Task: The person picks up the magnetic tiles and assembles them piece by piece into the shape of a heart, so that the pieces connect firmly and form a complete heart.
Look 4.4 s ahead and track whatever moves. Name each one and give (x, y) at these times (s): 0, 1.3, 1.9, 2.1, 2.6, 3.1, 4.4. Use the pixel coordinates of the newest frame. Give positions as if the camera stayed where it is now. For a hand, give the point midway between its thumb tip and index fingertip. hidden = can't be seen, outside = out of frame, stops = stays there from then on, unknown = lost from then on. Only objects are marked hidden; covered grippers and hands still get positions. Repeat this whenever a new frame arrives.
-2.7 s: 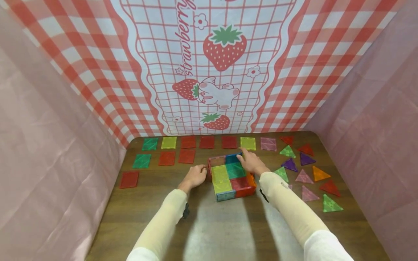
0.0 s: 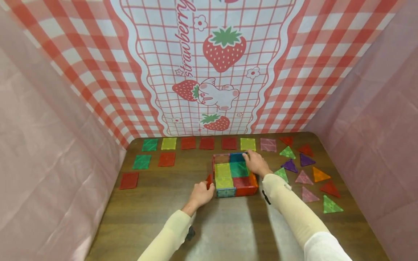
red square tile: (129, 181) (129, 181) (129, 181) (129, 181) (130, 178) (132, 180) (224, 161)
left hand: (216, 187) (220, 183) (189, 179) (161, 176) (138, 176) (140, 181) (227, 163)
right hand: (248, 153) (252, 161) (253, 165) stops

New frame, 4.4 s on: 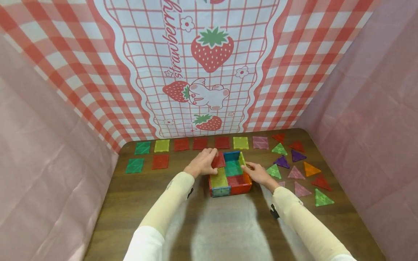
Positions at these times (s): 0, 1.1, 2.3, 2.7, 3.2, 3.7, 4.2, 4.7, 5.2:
multicolored magnetic tile box: (229, 175) (223, 174) (205, 174) stops
red square tile: (217, 160) (211, 163) (192, 163) stops
yellow square tile: (241, 143) (241, 143) (241, 143) (239, 152) (239, 157) (218, 148) (209, 160) stops
left hand: (220, 163) (214, 163) (189, 165) (188, 165) (188, 164) (188, 164) (192, 166) stops
right hand: (247, 164) (241, 163) (242, 150) (244, 156) (244, 158) (225, 151) (215, 160) (213, 161) (220, 149)

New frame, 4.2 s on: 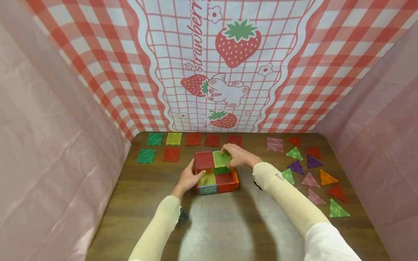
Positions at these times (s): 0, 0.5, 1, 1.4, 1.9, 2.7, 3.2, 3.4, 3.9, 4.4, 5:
pink square tile: (275, 144) (275, 144) (275, 144) (275, 144) (273, 146) (265, 158) (263, 162) (260, 163) (231, 154) (208, 177) (208, 176)
right hand: (228, 159) (226, 159) (233, 148) (264, 142) (269, 153) (266, 162) (267, 164) (264, 164) (236, 157) (213, 179) (211, 176)

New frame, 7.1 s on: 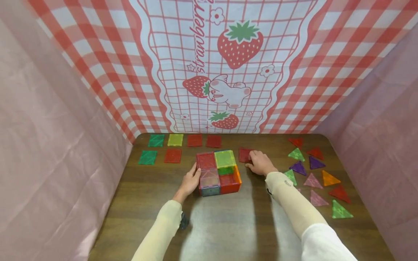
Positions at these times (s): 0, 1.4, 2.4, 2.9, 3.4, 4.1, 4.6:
multicolored magnetic tile box: (218, 173) (218, 173) (218, 172) (217, 172) (198, 176) (176, 180) (176, 182)
red square tile: (246, 155) (229, 176) (184, 185) stops
right hand: (251, 162) (234, 177) (238, 164) (237, 168) (218, 172) (209, 174) (288, 181)

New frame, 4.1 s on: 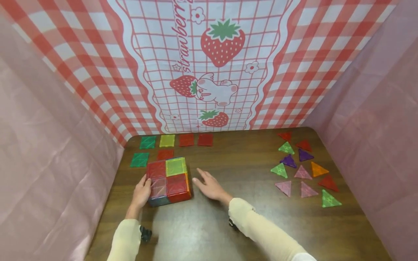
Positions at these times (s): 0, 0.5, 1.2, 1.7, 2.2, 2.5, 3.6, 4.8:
green triangle tile: (280, 170) (278, 169) (231, 171) (222, 175) (217, 173) (218, 173) (220, 173) (215, 174)
purple triangle tile: (288, 162) (288, 162) (288, 162) (288, 162) (285, 161) (271, 161) (226, 170) (222, 169)
left hand: (152, 174) (160, 165) (190, 169) (224, 183) stops
right hand: (201, 172) (279, 174) (238, 175) (234, 175) (287, 162) (274, 164) (232, 178) (284, 154)

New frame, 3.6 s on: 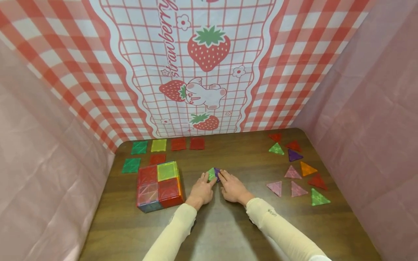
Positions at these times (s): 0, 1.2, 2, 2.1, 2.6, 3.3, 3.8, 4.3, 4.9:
green triangle tile: (212, 175) (206, 176) (207, 177) (207, 177) (212, 177) (219, 178) (227, 164) (229, 161) (230, 160)
purple triangle tile: (217, 172) (214, 172) (214, 172) (214, 172) (217, 172) (225, 171) (234, 161) (236, 158) (236, 157)
green triangle tile: (276, 149) (275, 148) (239, 167) (237, 168) (225, 175) (233, 174) (241, 161) stops
left hand: (218, 183) (217, 183) (219, 182) (219, 182) (223, 182) (220, 175) (227, 164) (229, 161) (230, 160)
right hand: (224, 180) (274, 155) (244, 175) (242, 176) (231, 181) (235, 173) (244, 160) (246, 158) (247, 157)

